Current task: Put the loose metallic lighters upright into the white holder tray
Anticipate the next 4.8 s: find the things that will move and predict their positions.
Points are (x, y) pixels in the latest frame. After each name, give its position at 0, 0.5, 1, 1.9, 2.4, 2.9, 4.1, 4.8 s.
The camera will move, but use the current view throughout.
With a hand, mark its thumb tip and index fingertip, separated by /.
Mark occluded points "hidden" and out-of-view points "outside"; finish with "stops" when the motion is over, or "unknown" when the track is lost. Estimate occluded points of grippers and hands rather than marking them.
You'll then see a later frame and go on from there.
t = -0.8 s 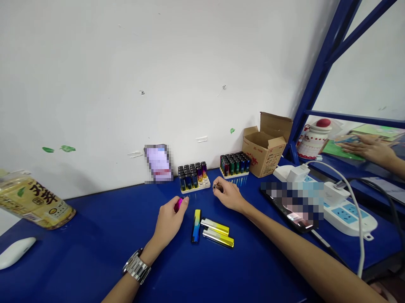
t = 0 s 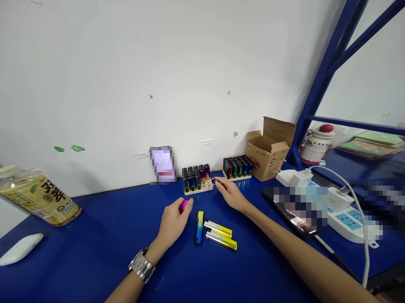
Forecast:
metallic gradient lighter: (215, 182) (210, 175) (209, 177) hidden hidden hidden hidden hidden
pink and gold lighter: (184, 205) (185, 206) (186, 206) (207, 176) (206, 177) hidden hidden hidden
blue and yellow lighter: (199, 227) (199, 227) (199, 227) (199, 227) (197, 215) (193, 209) (182, 198) (179, 206)
silver and yellow lighter: (218, 228) (218, 228) (218, 228) (218, 228) (218, 228) (218, 228) (214, 187) (221, 191)
left hand: (192, 199)/(182, 213) (192, 200)/(184, 214) (196, 203)/(188, 207) (195, 209)/(189, 210) (196, 215)/(193, 218) (192, 213)/(189, 216) (184, 198)/(186, 194) (187, 200)/(179, 215)
right hand: (216, 183)/(210, 179) (205, 171)/(214, 168) (204, 176)/(209, 176) (208, 174)/(208, 173) (207, 176)/(201, 172) (208, 221)/(214, 218) (207, 189)/(216, 192) (220, 180)/(223, 196)

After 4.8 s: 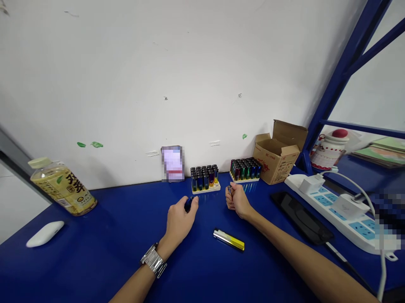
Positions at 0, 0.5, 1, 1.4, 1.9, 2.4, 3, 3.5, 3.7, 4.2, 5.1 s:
blue and yellow lighter: (189, 204) (190, 206) (188, 201) (189, 201) (192, 201) (199, 201) (220, 179) hidden hidden hidden hidden
silver and yellow lighter: (230, 191) (228, 191) (227, 188) (222, 179) (218, 179) hidden hidden hidden hidden hidden hidden
silver and yellow lighter: (229, 239) (229, 239) (229, 239) (229, 239) (229, 239) (229, 239) (229, 239) (211, 208) (204, 204) (230, 184) (222, 180)
left hand: (196, 198)/(188, 212) (196, 201)/(190, 212) (196, 196)/(189, 208) (197, 196)/(191, 206) (198, 198)/(194, 200) (201, 203)/(202, 195) (222, 235)/(219, 226) (205, 203)/(202, 204) (199, 198)/(197, 197) (199, 198)/(201, 205) (201, 199)/(201, 207)
right hand: (228, 181)/(232, 197) (228, 182)/(232, 195) (228, 178)/(225, 191) (225, 176)/(220, 176) (222, 175)/(219, 178) (202, 196)/(201, 195) (217, 182)/(218, 178) (209, 197)/(211, 195) (203, 207)/(208, 208) (230, 173)/(232, 187) (225, 177)/(222, 180)

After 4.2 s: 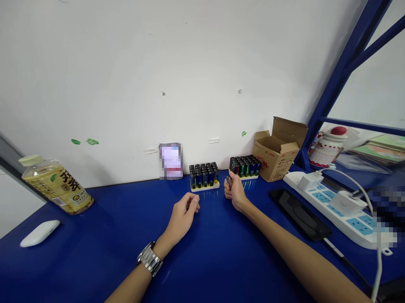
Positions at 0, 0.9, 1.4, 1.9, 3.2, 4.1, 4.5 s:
white holder tray: (205, 187) (205, 187) (205, 187) (208, 197) (204, 192) stops
silver and yellow lighter: (228, 181) (221, 177) hidden hidden hidden hidden hidden
bunch of blue and yellow lighters: hidden hidden hidden hidden (191, 191) (194, 191) (200, 201)
bunch of blue and yellow lighters: hidden hidden hidden hidden (225, 185) (219, 188) (217, 201)
left hand: (198, 195)/(200, 203) (199, 197)/(200, 204) (194, 195)/(189, 184) (188, 198)/(187, 188) (192, 188)/(189, 189) (199, 187)/(195, 187) (198, 191)/(192, 199)
right hand: (229, 170)/(230, 184) (224, 174)/(221, 178) (225, 185)/(221, 172) (229, 187)/(225, 173) (217, 187)/(220, 189) (209, 184)/(210, 183) (207, 201)/(213, 204)

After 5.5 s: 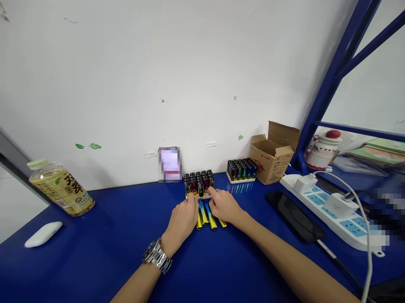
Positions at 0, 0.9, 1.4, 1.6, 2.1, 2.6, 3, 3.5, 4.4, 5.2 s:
silver and gold lighter: hidden (215, 189) (224, 212) stops
bunch of red and gold lighters: hidden hidden hidden hidden hidden (193, 181) (192, 182) (199, 193) (199, 200) (199, 202)
bunch of pink and gold lighters: hidden hidden hidden hidden hidden (211, 181) (211, 181) (212, 193) (212, 202) (211, 204)
left hand: (195, 199)/(195, 204) (189, 196)/(190, 198) (186, 197)/(187, 196) (186, 196)/(188, 192) (191, 182)/(188, 179) (196, 181)/(194, 183) (197, 180)/(194, 184) (200, 187)/(193, 192) (199, 185)/(197, 189) (194, 200)/(185, 206)
right hand: (213, 200)/(210, 197) (212, 187)/(219, 193) (212, 194)/(215, 197) (215, 191)/(214, 195) (211, 181)/(213, 181) (207, 182)/(208, 180) (206, 181)/(208, 180) (207, 188)/(215, 193) (216, 187)/(216, 189) (215, 181)/(214, 178)

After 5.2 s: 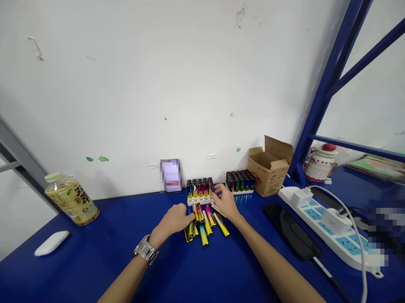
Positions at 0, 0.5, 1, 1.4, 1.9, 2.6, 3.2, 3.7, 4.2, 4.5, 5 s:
bunch of metallic gradient lighters: hidden (188, 189) (188, 190) (189, 192) (189, 215) hidden hidden hidden hidden hidden hidden
bunch of metallic gradient lighters: hidden (212, 186) (209, 190) (208, 193) (214, 202) hidden hidden hidden hidden hidden hidden
red and gold lighter: hidden hidden hidden hidden hidden (189, 188) (189, 191) (176, 214) hidden hidden hidden
bunch of purple and gold lighters: hidden hidden hidden hidden hidden hidden (209, 183) (209, 183) (213, 176) (220, 203) (223, 208)
left hand: (193, 211)/(185, 217) (189, 188)/(188, 189) (191, 190)/(189, 187) (188, 186)/(185, 192) (187, 205)/(186, 211) (191, 185)/(188, 185) (190, 183)/(185, 190) (176, 202)/(175, 209) (198, 184)/(198, 179) (197, 184)/(198, 180) (200, 188)/(199, 179)
right hand: (214, 193)/(213, 189) (206, 187)/(210, 185) (206, 189)/(207, 189) (207, 189)/(211, 192) (213, 203)/(211, 201) (199, 188)/(204, 191) (200, 202)/(209, 208) (206, 187)/(208, 175) (210, 175)/(211, 175) (213, 202)/(221, 201) (221, 206)/(226, 207)

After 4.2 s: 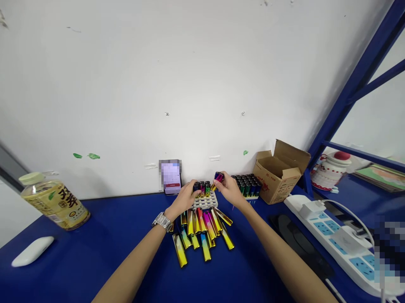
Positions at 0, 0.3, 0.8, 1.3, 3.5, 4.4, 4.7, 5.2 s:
white holder tray: (205, 202) (205, 202) (205, 202) (204, 206) (215, 192) (208, 197) (208, 203) (209, 203)
bunch of purple and gold lighters: (217, 181) (224, 212) (226, 216) (231, 218) hidden hidden hidden hidden
bunch of green and gold lighters: (201, 189) (202, 189) (202, 190) (207, 192) (157, 223) (171, 234) (168, 236) (167, 236)
left hand: (200, 189)/(200, 182) (199, 189)/(200, 183) (203, 193)/(202, 183) (214, 190)/(212, 184) (166, 205)/(156, 214) (179, 209)/(178, 211) (175, 200)/(174, 207) (176, 183)/(175, 189)
right hand: (214, 180)/(215, 179) (217, 211)/(226, 210) (226, 214)/(231, 215) (210, 202)/(210, 195) (217, 183)/(217, 182) (218, 192)/(220, 189) (218, 198)/(224, 199) (219, 197)/(222, 200)

